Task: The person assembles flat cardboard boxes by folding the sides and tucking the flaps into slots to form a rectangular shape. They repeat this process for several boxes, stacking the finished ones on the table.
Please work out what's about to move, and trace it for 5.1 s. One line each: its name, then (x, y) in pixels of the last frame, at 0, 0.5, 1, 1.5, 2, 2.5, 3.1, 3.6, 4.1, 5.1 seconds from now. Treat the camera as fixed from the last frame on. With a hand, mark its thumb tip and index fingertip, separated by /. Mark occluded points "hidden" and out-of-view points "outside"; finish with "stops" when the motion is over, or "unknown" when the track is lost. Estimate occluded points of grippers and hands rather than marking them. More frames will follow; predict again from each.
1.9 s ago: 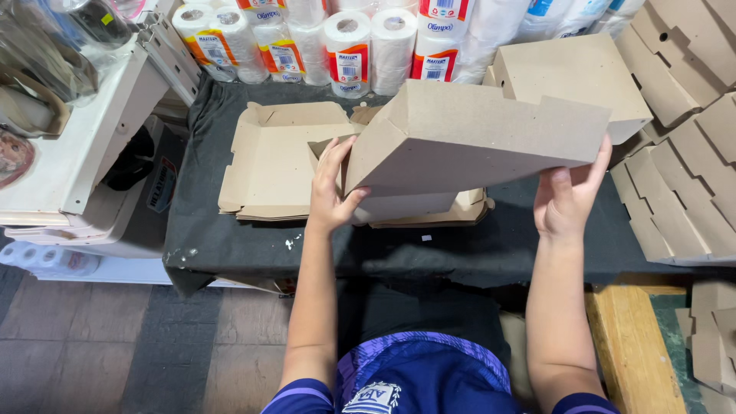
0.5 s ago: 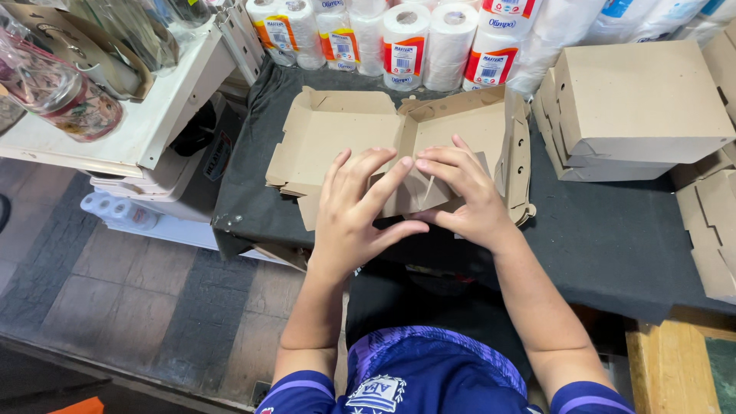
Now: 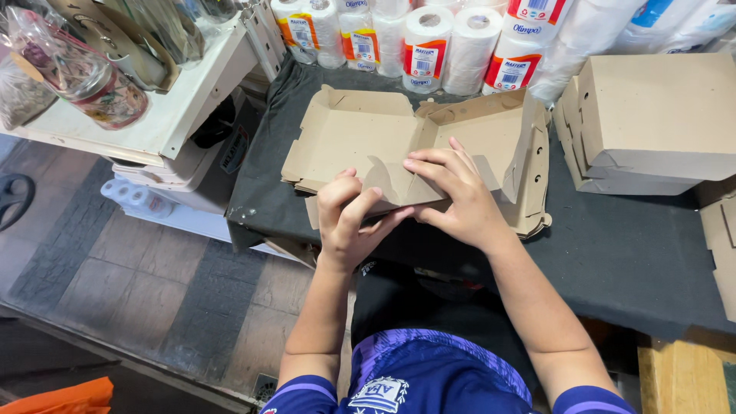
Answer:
brown cardboard box: (437, 167) (433, 167) (433, 168) (434, 168) (438, 164) (485, 155) (491, 163) (494, 165) (511, 159) (542, 169)
left hand: (406, 207)/(377, 189) (407, 215)/(382, 179) (414, 228)/(404, 191) (413, 221)/(399, 181) (390, 177)/(360, 140) (417, 173)/(405, 149) (430, 184)/(426, 165) (436, 185)/(430, 174) (444, 189)/(437, 158) (457, 233)/(457, 170)
right hand: (400, 211)/(404, 164) (397, 219)/(403, 161) (399, 228)/(405, 168) (405, 219)/(418, 162) (461, 191)/(503, 136) (552, 154)/(556, 140) (546, 175)/(553, 166) (554, 181)/(551, 183) (568, 176)/(587, 172) (618, 229)/(583, 184)

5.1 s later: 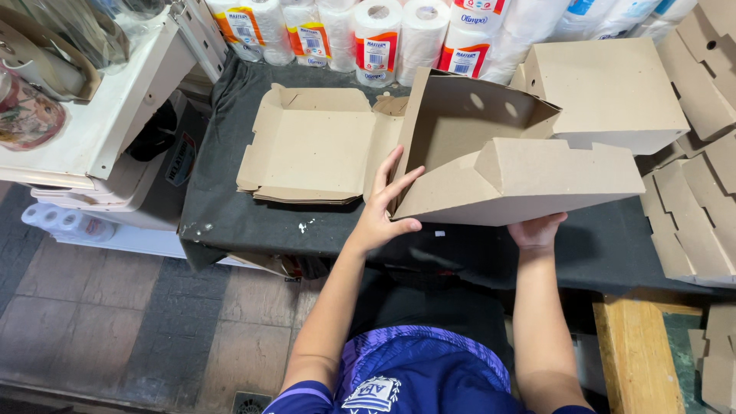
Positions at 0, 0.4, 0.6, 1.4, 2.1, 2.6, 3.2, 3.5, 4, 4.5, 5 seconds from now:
brown cardboard box: (500, 161) (483, 156) (478, 149) (448, 164) (463, 172) (464, 187) (444, 192) (444, 196) (445, 136) (503, 106) (590, 109)
left hand: (427, 233)/(421, 168) (422, 210)/(394, 174) (418, 191)/(395, 164) (406, 183)/(390, 179) (408, 213)/(393, 163) (408, 215)/(388, 160) (407, 214)/(378, 153) (409, 216)/(385, 172) (386, 191)/(355, 156) (438, 178)/(415, 152) (517, 160)/(498, 140)
right hand: (573, 212)/(538, 171) (562, 188)/(532, 162) (553, 167)/(525, 154) (496, 185)/(512, 174) (506, 193)/(528, 160) (493, 231)/(525, 173) (488, 224)/(525, 174) (484, 226)/(511, 179) (523, 199)/(570, 158) (558, 204)/(584, 184) (585, 205)/(634, 196)

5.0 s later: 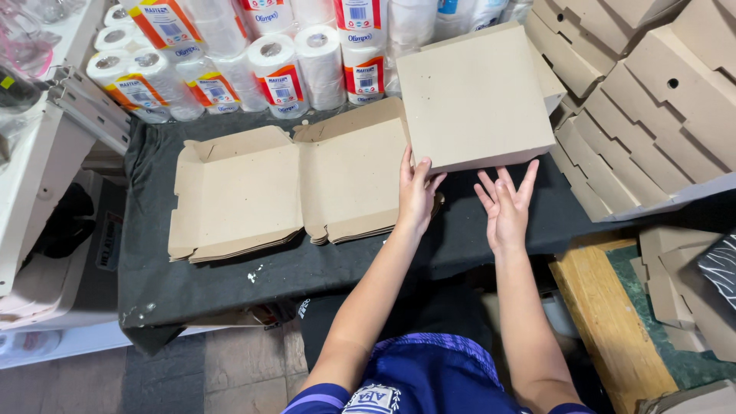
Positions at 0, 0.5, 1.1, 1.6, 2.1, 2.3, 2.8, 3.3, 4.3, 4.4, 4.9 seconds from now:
brown cardboard box: (474, 98) (499, 68) stops
left hand: (427, 158)/(408, 143) (477, 115)/(439, 109) (462, 135)/(444, 115) (436, 185)/(416, 184) (413, 189)/(413, 189) (404, 193)/(406, 193) (393, 187)/(396, 184) (389, 200)/(392, 197) (388, 213)/(351, 188) (379, 200)/(338, 182) (362, 160)/(324, 143)
right hand: (499, 182)/(536, 163) (489, 189)/(507, 163) (484, 196)/(494, 174) (441, 207)/(441, 192) (429, 219)/(433, 203) (426, 219)/(426, 201) (405, 207)/(408, 186) (394, 207)/(408, 187) (388, 191)/(381, 170) (386, 189)/(378, 167) (359, 212)/(356, 185)

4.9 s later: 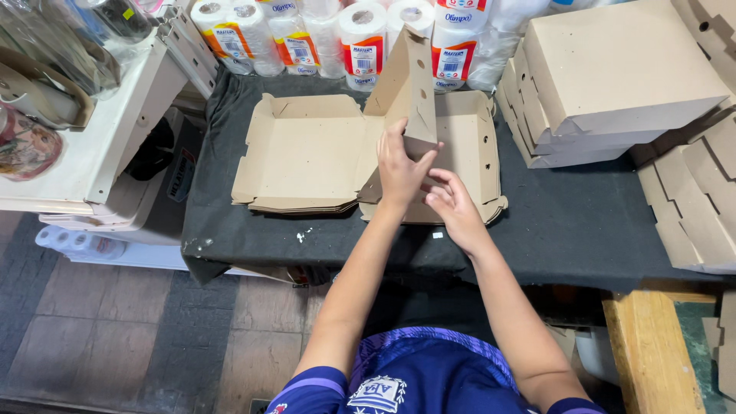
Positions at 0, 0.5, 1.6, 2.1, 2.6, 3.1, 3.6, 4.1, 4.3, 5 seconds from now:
brown cardboard box: (368, 144) (368, 143) (344, 90) (426, 140) (400, 157) (396, 159) (394, 160) (410, 160) (417, 155) (430, 152)
left hand: (440, 145)/(406, 120) (471, 176)/(475, 141) (416, 162)/(379, 110) (406, 215)/(380, 151) (374, 235)/(366, 185) (374, 238)/(363, 195) (372, 237)/(363, 188) (374, 225)/(360, 173) (377, 218)/(365, 173) (400, 192)/(366, 156)
right hand: (426, 197)/(427, 170) (402, 221)/(404, 209) (437, 184)/(436, 168) (520, 164)/(521, 156) (512, 181)/(517, 154) (496, 176)/(490, 174) (501, 174)/(477, 186) (563, 169)/(536, 171) (575, 171)/(548, 173) (582, 187)/(560, 184)

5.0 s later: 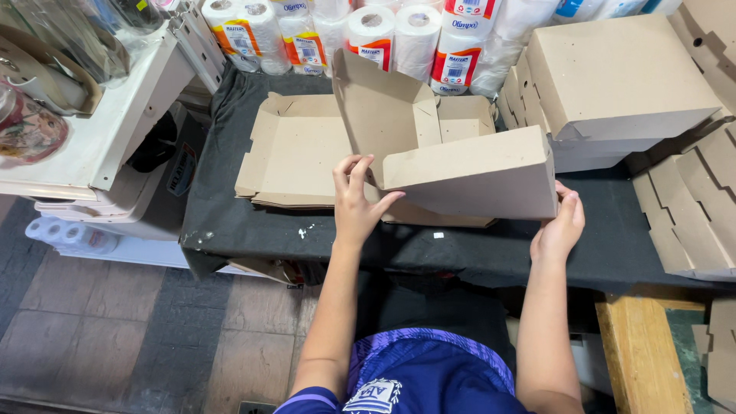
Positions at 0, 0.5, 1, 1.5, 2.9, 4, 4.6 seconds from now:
brown cardboard box: (431, 155) (455, 162) (460, 170) (463, 175) (454, 173) (395, 135) (419, 155)
left hand: (402, 194)/(370, 157) (434, 202)/(432, 172) (441, 208)/(437, 182) (441, 215)/(445, 177) (447, 210)/(446, 165) (348, 194)/(339, 172) (391, 220)/(393, 227)
right hand: (577, 195)/(556, 191) (591, 200)/(599, 165) (587, 200)/(586, 162) (586, 207)/(586, 167) (570, 217)/(579, 165) (493, 196)/(501, 155) (465, 199)/(471, 171)

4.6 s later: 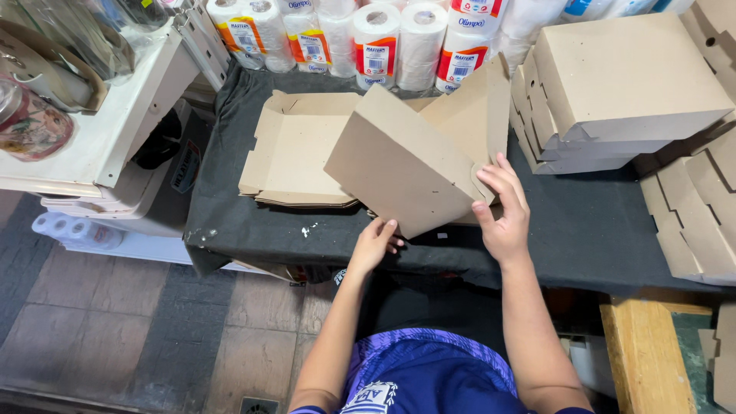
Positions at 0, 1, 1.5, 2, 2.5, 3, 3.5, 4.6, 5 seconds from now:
brown cardboard box: (425, 155) (421, 174) (420, 175) (416, 182) (413, 170) (415, 144) (386, 141) (416, 187) (418, 192)
left hand: (396, 220)/(398, 227) (414, 217)/(418, 206) (414, 222)/(418, 207) (420, 227)/(422, 211) (448, 223)/(434, 194) (423, 205)/(426, 193) (411, 185)/(392, 180) (387, 219)/(376, 183) (388, 217)/(387, 186)
right hand: (472, 201)/(479, 172) (441, 220)/(453, 186) (442, 230)/(453, 192) (443, 239)/(448, 200) (439, 214)/(441, 185) (468, 199)/(469, 173) (461, 200)/(464, 175) (513, 158)/(499, 152) (526, 167)/(496, 178)

